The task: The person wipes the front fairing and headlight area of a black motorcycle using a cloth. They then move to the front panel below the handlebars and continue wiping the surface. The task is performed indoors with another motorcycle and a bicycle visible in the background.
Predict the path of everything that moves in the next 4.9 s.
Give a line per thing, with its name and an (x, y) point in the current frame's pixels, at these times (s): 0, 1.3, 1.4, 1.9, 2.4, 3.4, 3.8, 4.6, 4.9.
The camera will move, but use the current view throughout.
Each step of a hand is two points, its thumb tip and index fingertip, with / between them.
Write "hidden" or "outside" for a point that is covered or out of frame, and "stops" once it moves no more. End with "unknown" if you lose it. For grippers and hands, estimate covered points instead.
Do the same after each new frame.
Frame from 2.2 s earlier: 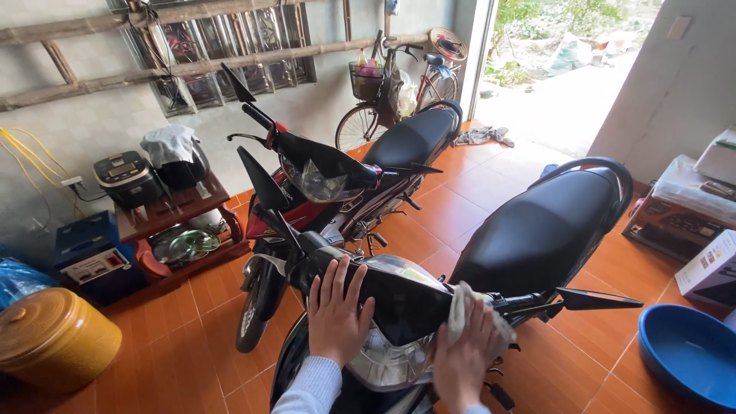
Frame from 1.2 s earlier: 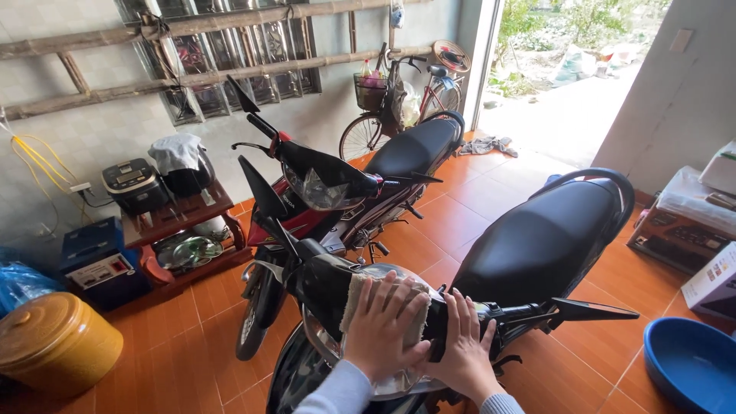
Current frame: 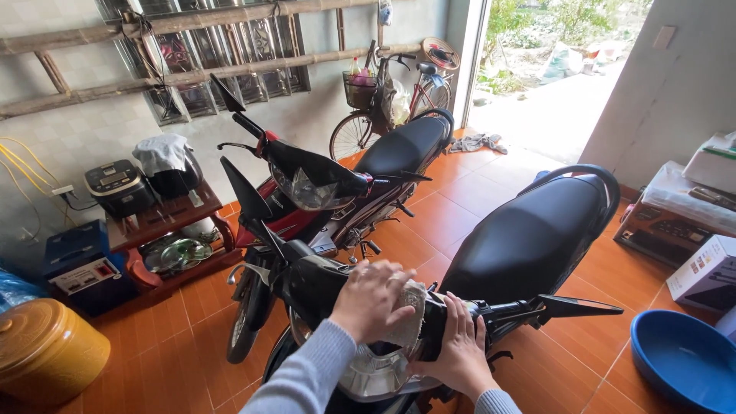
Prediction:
off-white cleaning cloth: (393, 308) (381, 307) (380, 301) (378, 333) (390, 329) (310, 304) (312, 308) (309, 288) (306, 281)
left hand: (414, 311)/(412, 270) (411, 339)/(406, 291) (403, 317)/(399, 290) (396, 361)/(411, 345) (414, 361)/(430, 330) (328, 331)/(333, 289) (326, 342)/(337, 301) (334, 305)/(334, 268) (334, 292)/(332, 263)
right hand: (407, 370)/(447, 297) (408, 365)/(445, 296) (408, 369)/(446, 297) (410, 367)/(446, 298) (409, 366)/(447, 298) (363, 380)/(406, 294) stops

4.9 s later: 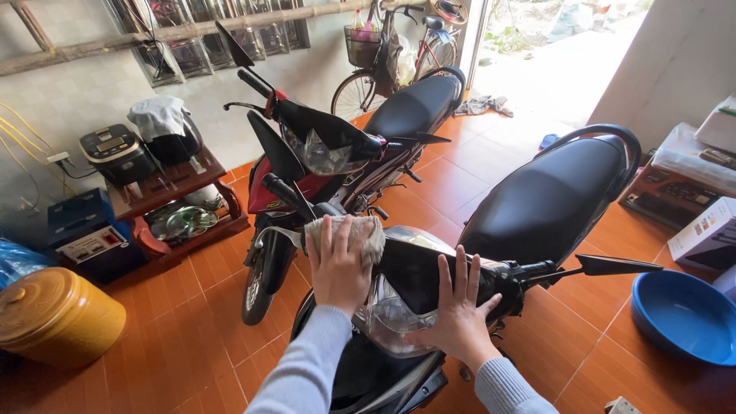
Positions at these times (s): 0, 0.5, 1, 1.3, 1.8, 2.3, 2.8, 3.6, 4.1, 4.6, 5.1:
off-white cleaning cloth: (344, 241) (337, 241) (338, 303) (313, 283) (336, 242) (387, 238) (388, 256) outside outside outside (146, 399)
left hand: (372, 252)/(370, 223) (363, 256)/(357, 222) (349, 300)/(318, 286) (316, 280)/(319, 284) (350, 250)/(345, 223) (410, 244)/(401, 239) (412, 273)/(420, 243) (286, 401)/(311, 410) outside/(266, 401) outside (161, 333)/(190, 336)
right hand: (401, 339)/(444, 254) (401, 336)/(442, 253) (400, 339)/(442, 254) (399, 338)/(442, 253) (402, 336)/(442, 252) (427, 325)/(473, 253) (434, 319)/(463, 258) (337, 413)/(354, 386) outside (272, 405)/(252, 390) outside

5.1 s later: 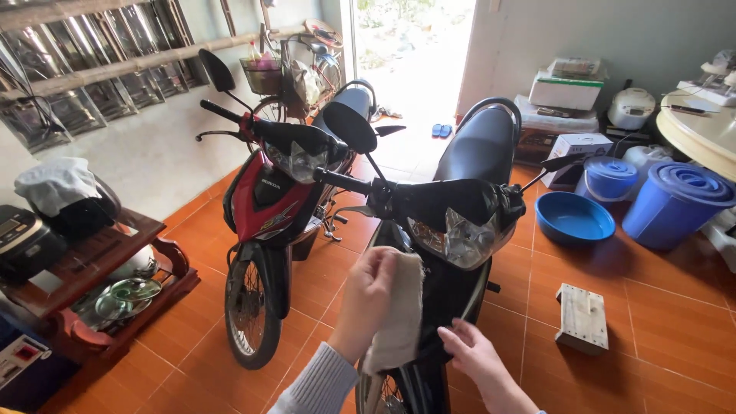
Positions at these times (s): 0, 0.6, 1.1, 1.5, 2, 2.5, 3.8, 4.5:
off-white cleaning cloth: (397, 310) (421, 311) (443, 309) (416, 304) (420, 304) (420, 323) (421, 303) (413, 318)
left hand: (392, 255)/(402, 258) (378, 277)/(381, 271) (444, 274)/(444, 271) (415, 289)/(407, 279) (425, 288)/(425, 276) (420, 323)/(428, 303) (402, 282)/(400, 269) (405, 284)/(422, 296)
right hand: (443, 328)/(453, 321) (440, 298)/(445, 270) (443, 288)/(449, 267) (427, 282)/(431, 278) (437, 285)/(430, 276) (436, 300)/(427, 298) (459, 283)/(457, 286) (441, 295)/(416, 300)

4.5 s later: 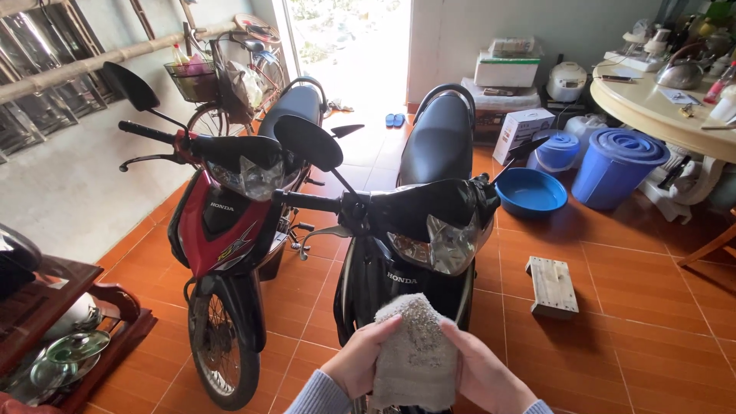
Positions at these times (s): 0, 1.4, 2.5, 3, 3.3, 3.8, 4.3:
off-white cleaning cloth: (415, 352) (402, 348) (364, 304) (361, 306) (358, 274) (360, 280) (366, 304)
left hand: (401, 316)/(420, 323) (384, 337)/(391, 323) (385, 330)/(376, 296) (379, 328)/(370, 299) (374, 301)/(368, 267) (376, 311)/(372, 277) (386, 335)/(377, 301)
right hand: (441, 320)/(413, 328) (421, 335)/(419, 317) (425, 308)/(440, 283) (423, 314)/(441, 288) (407, 323)/(422, 296) (409, 319)/(421, 295) (411, 317)/(423, 292)

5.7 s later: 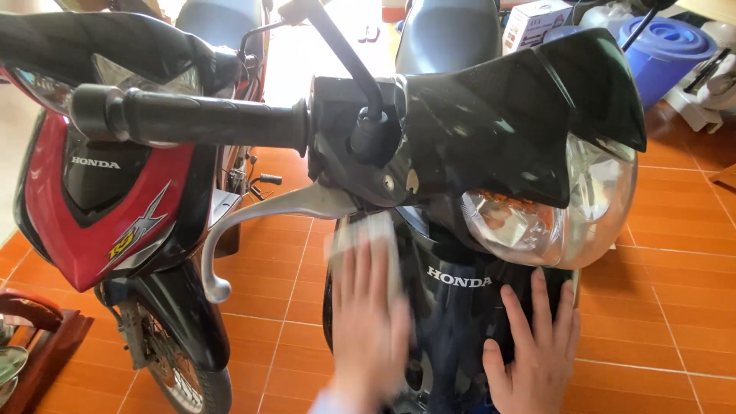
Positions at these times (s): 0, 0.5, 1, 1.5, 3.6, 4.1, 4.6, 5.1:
off-white cleaning cloth: (365, 253) (352, 332) (350, 391) (367, 408) (386, 368) (381, 321) (390, 287) (375, 321)
left hand: (399, 297)/(382, 243) (391, 371)/(371, 330) (367, 372)/(333, 366) (367, 378)/(336, 351) (394, 358)/(394, 329) (417, 340)/(394, 284) (417, 312)/(411, 259) (409, 345)/(393, 294)

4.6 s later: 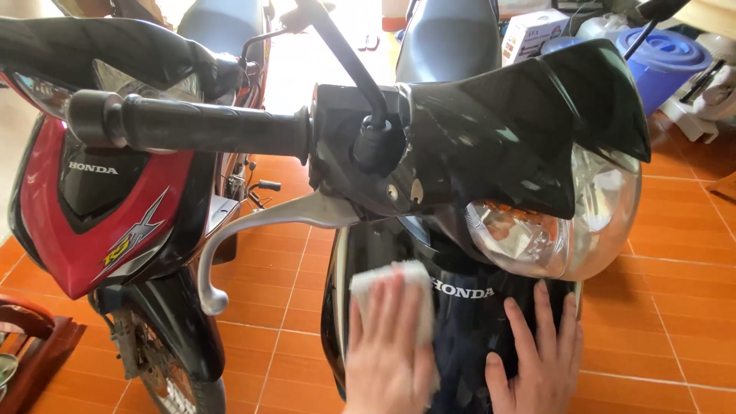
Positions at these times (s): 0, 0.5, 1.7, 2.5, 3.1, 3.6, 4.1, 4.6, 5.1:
off-white cleaning cloth: (392, 300) (376, 335) (360, 257) (389, 274) (359, 284) (373, 403) (454, 398) (427, 382) (387, 405)
left hand: (419, 326)/(413, 272) (410, 360)/(394, 307) (382, 276)/(373, 228) (434, 313)/(410, 260) (386, 316)/(373, 266) outside/(400, 373) outside/(493, 396) outside/(455, 381) outside/(408, 394)
right hand: (491, 350)/(509, 300) (489, 347)/(506, 299) (491, 348)/(507, 302) (492, 353)/(508, 303) (497, 360)/(512, 311) (563, 383)/(581, 314) (532, 350)/(535, 301) (513, 341)/(522, 297) (513, 349)/(522, 302)

